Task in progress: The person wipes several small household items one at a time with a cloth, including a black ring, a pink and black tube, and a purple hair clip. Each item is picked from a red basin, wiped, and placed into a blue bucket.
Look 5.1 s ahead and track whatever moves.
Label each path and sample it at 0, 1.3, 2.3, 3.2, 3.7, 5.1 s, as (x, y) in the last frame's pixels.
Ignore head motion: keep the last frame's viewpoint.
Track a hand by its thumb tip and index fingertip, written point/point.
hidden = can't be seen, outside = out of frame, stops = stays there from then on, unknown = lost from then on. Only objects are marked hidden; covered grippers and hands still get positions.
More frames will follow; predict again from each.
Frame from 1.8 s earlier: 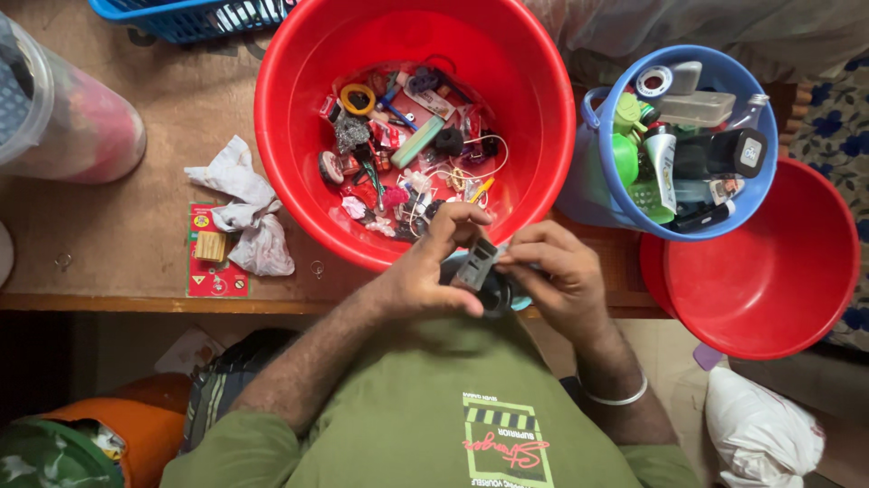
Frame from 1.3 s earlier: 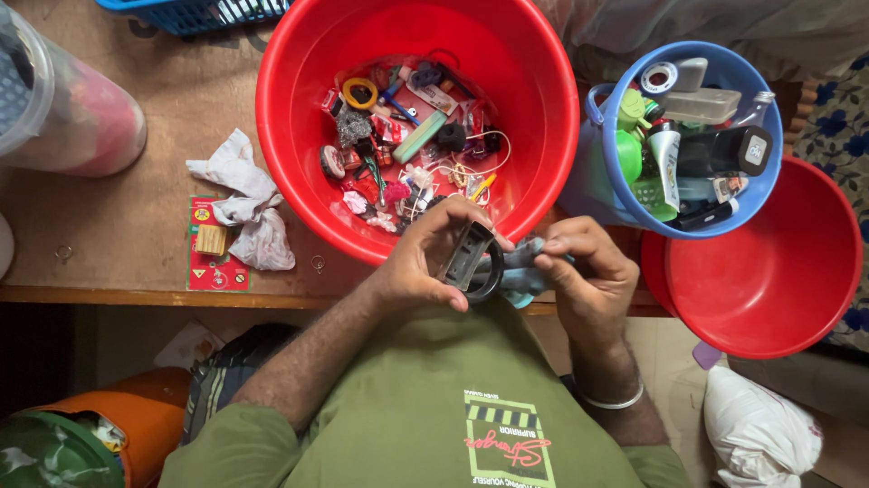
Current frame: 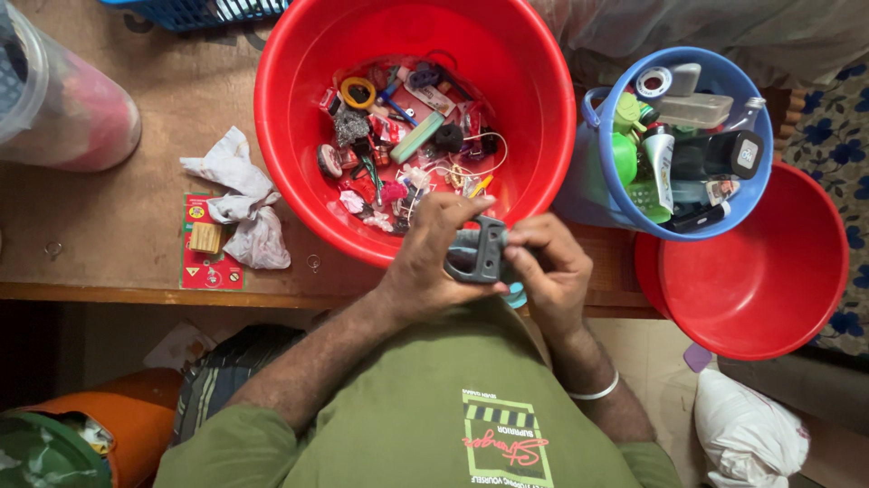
black plastic ring holder: (478, 252) (441, 203) (463, 232) (430, 201) (400, 193) (508, 222)
light blue cloth: (511, 282) (458, 280) (496, 270) (470, 255) (450, 264) (499, 266)
left hand: (501, 294)/(484, 200) (398, 186)/(444, 201) (471, 266)/(457, 196) (432, 240)/(414, 177) (405, 226)/(380, 170) (497, 236)/(490, 193)
right hand: (511, 247)/(512, 240) (476, 297)/(467, 277) (523, 271)/(529, 235) (478, 202)/(449, 208) (459, 208)/(429, 212) (539, 230)/(517, 232)

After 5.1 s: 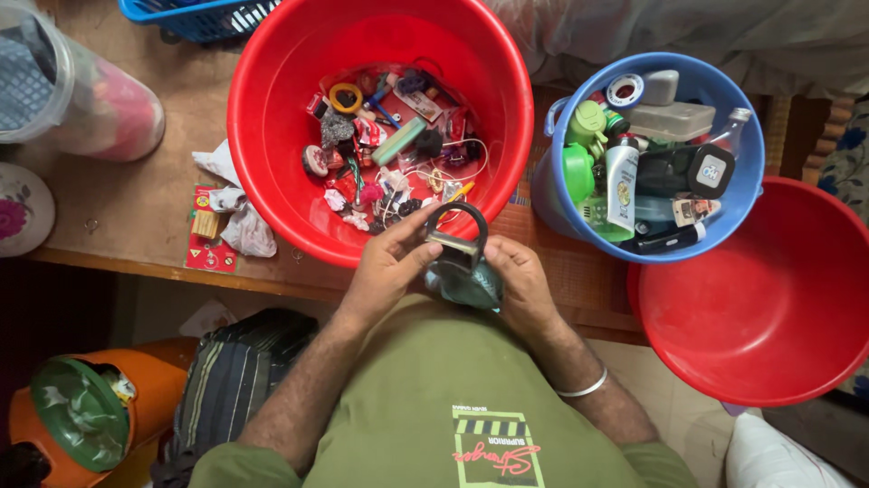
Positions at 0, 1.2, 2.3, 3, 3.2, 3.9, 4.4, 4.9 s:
black plastic ring holder: (456, 237) (486, 219) (633, 235) hidden hidden hidden hidden hidden
light blue cloth: (466, 282) (492, 267) (538, 276) (538, 276) (511, 275) (448, 272) stops
left hand: (438, 251)/(440, 206) (458, 225)/(475, 205) (459, 242)/(466, 239) (407, 233)/(414, 227) (409, 256)/(414, 231) (436, 221)/(430, 233) (335, 155)/(330, 147) (342, 180)/(344, 168)
right hand: (490, 248)/(468, 249) (517, 236)/(520, 226) (644, 249)/(656, 238) (624, 222)/(643, 207) (530, 265)/(514, 251) (437, 255)/(431, 234) (468, 227)/(441, 220) (472, 231)/(445, 222)

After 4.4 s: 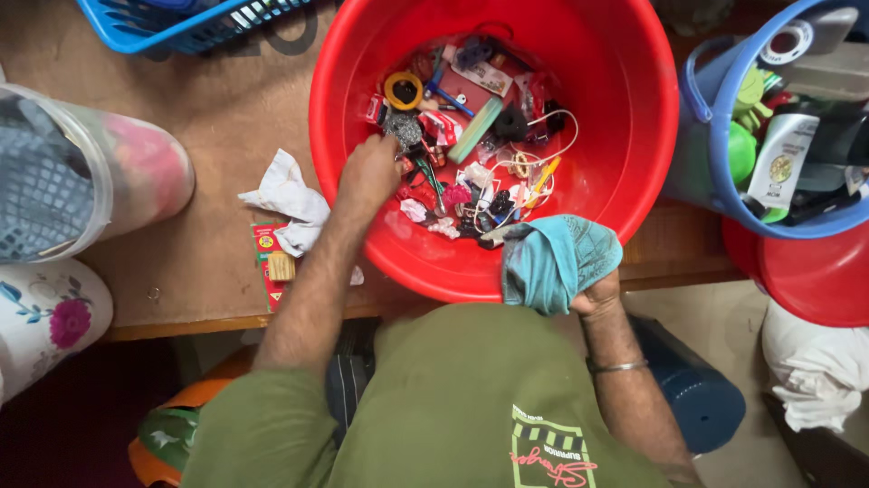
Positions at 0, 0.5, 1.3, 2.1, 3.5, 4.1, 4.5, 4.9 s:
light blue cloth: (557, 260) (549, 260) (551, 250) (575, 264) (604, 266) (598, 255) (582, 237) (586, 227)
round tin with red and white label: hidden hidden (430, 153) (537, 227) (576, 249) (586, 254) (576, 247) (552, 243)
left hand: (404, 162)/(395, 151) (394, 168)/(392, 152) (453, 169)/(438, 153) (532, 234)/(572, 212) (568, 263)/(553, 225) (585, 251)/(575, 233) (597, 258)/(584, 240) (533, 227)/(569, 212)
right hand: (586, 231)/(552, 227) (585, 231)/(552, 224) (586, 227)/(546, 213) (567, 301)/(568, 282) (624, 272)/(599, 227) (599, 269)/(593, 225) (596, 248)/(583, 234) (613, 243)/(590, 234)

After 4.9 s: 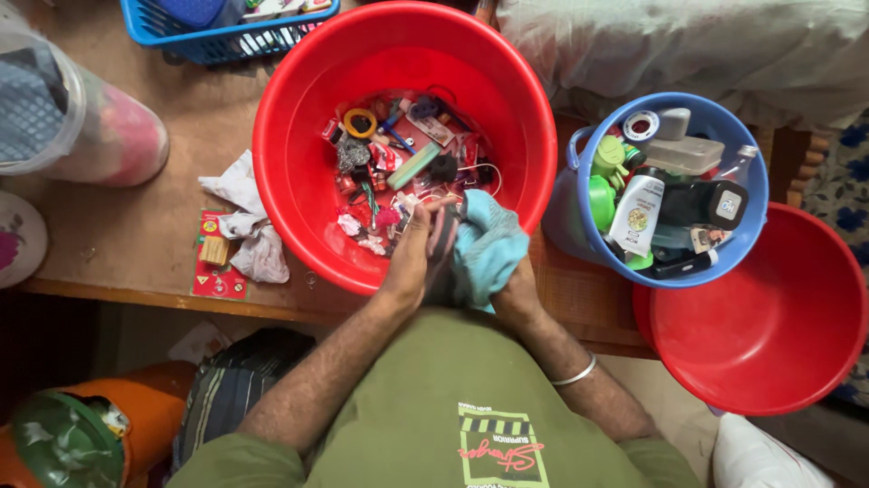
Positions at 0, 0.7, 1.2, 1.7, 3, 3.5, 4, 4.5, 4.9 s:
light blue cloth: (486, 248) (454, 235) (459, 230) (460, 242) (469, 289) (558, 283) (561, 295) (546, 283) (507, 295)
round tin with red and white label: (443, 233) (434, 231) (433, 226) (445, 256) (436, 254) (665, 184) (673, 193) (633, 141) (633, 141)
left hand: (422, 208)/(454, 205) (414, 217)/(445, 197) (408, 215)/(441, 195) (426, 236)/(464, 222) (448, 267)/(444, 224) (458, 257)/(464, 228) (432, 241)/(438, 233) (446, 262)/(447, 245) (468, 282)/(482, 274)
right hand: (495, 245)/(479, 240) (435, 268)/(447, 217) (439, 263)/(451, 219) (447, 279)/(468, 229) (477, 257)/(475, 243) (668, 208)/(677, 192) (673, 206)/(692, 187) (583, 242)/(576, 226) (526, 273)/(515, 267)

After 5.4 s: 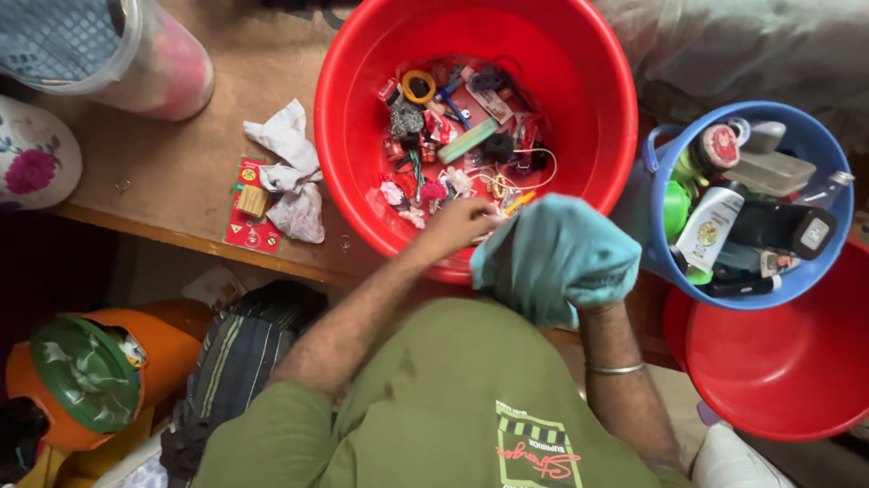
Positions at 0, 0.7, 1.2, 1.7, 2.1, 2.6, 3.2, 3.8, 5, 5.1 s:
light blue cloth: (557, 258) (549, 254) (551, 250) (549, 250) (547, 251) (552, 258) (546, 249) (553, 256) (583, 291) (578, 292)
steel wool scrubber: (406, 118) (412, 127) (371, 100) (268, 99) (281, 122) (294, 142) stops
shaving brush with black handle and pale pink bristles: hidden hidden (413, 128) (413, 128) (413, 128) (431, 118) (452, 106) (512, 224) (540, 261) (533, 265)
left hand: (503, 220)/(502, 222) (427, 149)/(412, 135) (343, 97)/(353, 102) (258, 103)/(260, 105) (290, 115)/(281, 103) (433, 143)/(425, 138) (451, 117)/(459, 129) (506, 219)/(522, 234) (516, 244)/(542, 270) (517, 249)/(539, 266)
right hand: (557, 249)/(556, 219) (516, 256)/(578, 221) (523, 248)/(571, 215) (523, 240)/(548, 219) (521, 244)/(546, 222) (520, 255)/(586, 224) (528, 240)/(573, 212) (555, 224)/(528, 224) (575, 272)/(578, 245) (548, 287)/(570, 253)

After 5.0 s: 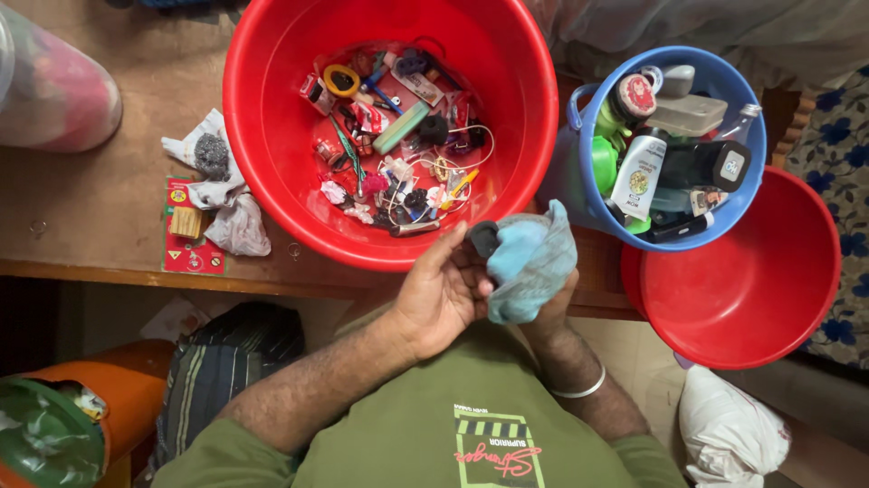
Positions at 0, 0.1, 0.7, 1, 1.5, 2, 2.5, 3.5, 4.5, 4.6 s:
light blue cloth: (530, 263) (523, 265) (540, 276) (545, 284) (538, 268) (545, 251) (533, 247) (506, 246) stops
shaving brush with black handle and pale pink bristles: (482, 240) (476, 245) (492, 248) (500, 253) (475, 244) (485, 233) (485, 238) (464, 215) (462, 198) (459, 198)
left hand: (454, 226)/(484, 249) (456, 231)/(482, 246) (466, 235)/(499, 250) (479, 242)/(503, 262) (489, 248)/(505, 258) (520, 267)/(508, 246) (517, 270)/(508, 233) (480, 252)/(477, 221) (450, 209)/(478, 185) (447, 210)/(476, 184)
right hand: (514, 246)/(515, 218) (488, 266)/(506, 228) (512, 283)/(520, 247) (558, 275)/(519, 249) (549, 258)/(504, 239) (521, 251)/(531, 212) (523, 238)/(519, 198) (491, 230)/(489, 205) (521, 203)/(487, 208) (521, 200)/(483, 209)

